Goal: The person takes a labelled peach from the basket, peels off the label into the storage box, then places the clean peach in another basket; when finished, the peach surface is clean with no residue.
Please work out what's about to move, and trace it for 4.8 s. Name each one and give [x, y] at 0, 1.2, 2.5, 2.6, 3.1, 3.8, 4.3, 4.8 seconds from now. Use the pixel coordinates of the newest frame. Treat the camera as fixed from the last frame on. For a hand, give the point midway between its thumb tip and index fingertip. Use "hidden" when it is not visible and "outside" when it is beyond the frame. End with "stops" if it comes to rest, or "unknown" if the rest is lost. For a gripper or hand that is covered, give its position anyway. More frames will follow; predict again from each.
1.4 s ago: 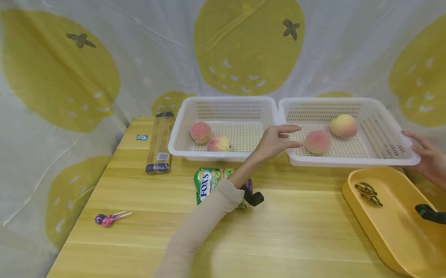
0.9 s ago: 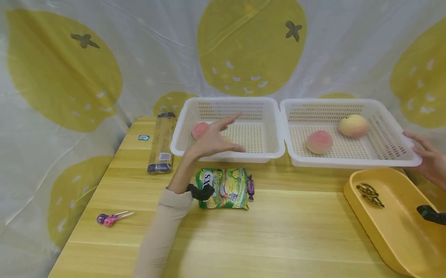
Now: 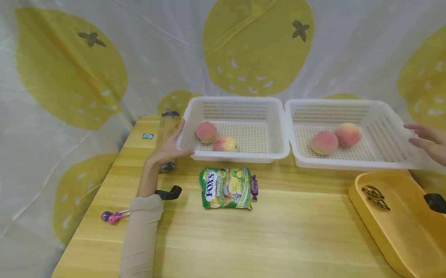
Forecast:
yellow-pink peach: [225, 145] [226, 142] [239, 139] [240, 139] [240, 140] [248, 131] [278, 167] [282, 190]
black and gold fruit label: hidden hidden [241, 146] [241, 146] [243, 144] [250, 136] [285, 175] [285, 195]
right hand: [396, 123] [221, 140] [233, 133] [235, 132] [235, 134] [246, 124] [280, 159] [281, 182]

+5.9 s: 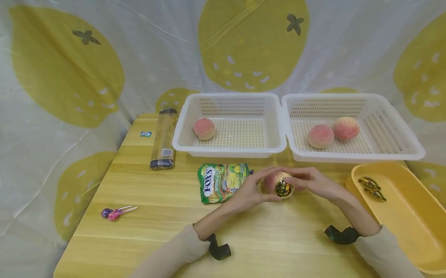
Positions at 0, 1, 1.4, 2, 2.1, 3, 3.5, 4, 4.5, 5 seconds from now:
black and gold fruit label: [283, 188] [284, 184] [289, 184] [289, 185] [289, 185] [288, 186] [288, 187] [287, 184] [326, 174] [384, 191]
right hand: [279, 176] [284, 178] [286, 178] [285, 178] [285, 179] [286, 179] [285, 179] [290, 179] [331, 168] [383, 182]

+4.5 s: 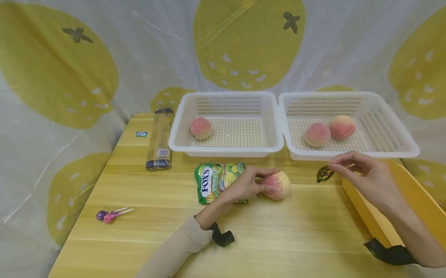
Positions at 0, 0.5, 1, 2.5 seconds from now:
black and gold fruit label: [325, 174] [381, 190] [377, 208] [374, 209]
right hand: [329, 167] [379, 180] [370, 197] [402, 131]

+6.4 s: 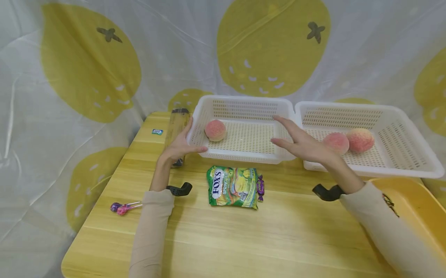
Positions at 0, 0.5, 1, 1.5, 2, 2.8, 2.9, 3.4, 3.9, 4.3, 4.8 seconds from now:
pink peach: [215, 130] [215, 130] [215, 132] [221, 135] [227, 137] [242, 127] [253, 124] [293, 180] [291, 194] stops
black and gold fruit label: hidden hidden hidden [212, 134] [220, 133] [237, 120] [249, 117] [291, 175] [289, 187] [292, 185] [296, 188]
left hand: [194, 131] [194, 131] [194, 131] [194, 131] [194, 131] [193, 132] [193, 131] [193, 131] [193, 131] [190, 123] [286, 189]
right hand: [269, 127] [213, 125] [208, 127] [214, 129] [218, 133] [236, 120] [247, 118] [290, 171] [289, 185] [291, 185] [296, 188]

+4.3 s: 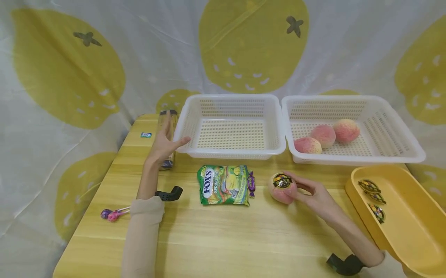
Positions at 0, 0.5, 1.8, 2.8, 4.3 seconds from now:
black and gold fruit label: [282, 181] [286, 183] [291, 186] [339, 177] [392, 215]
left hand: [176, 124] [276, 185] [285, 188] [282, 187] [282, 186]
right hand: [282, 180] [286, 183] [291, 182] [343, 171] unknown

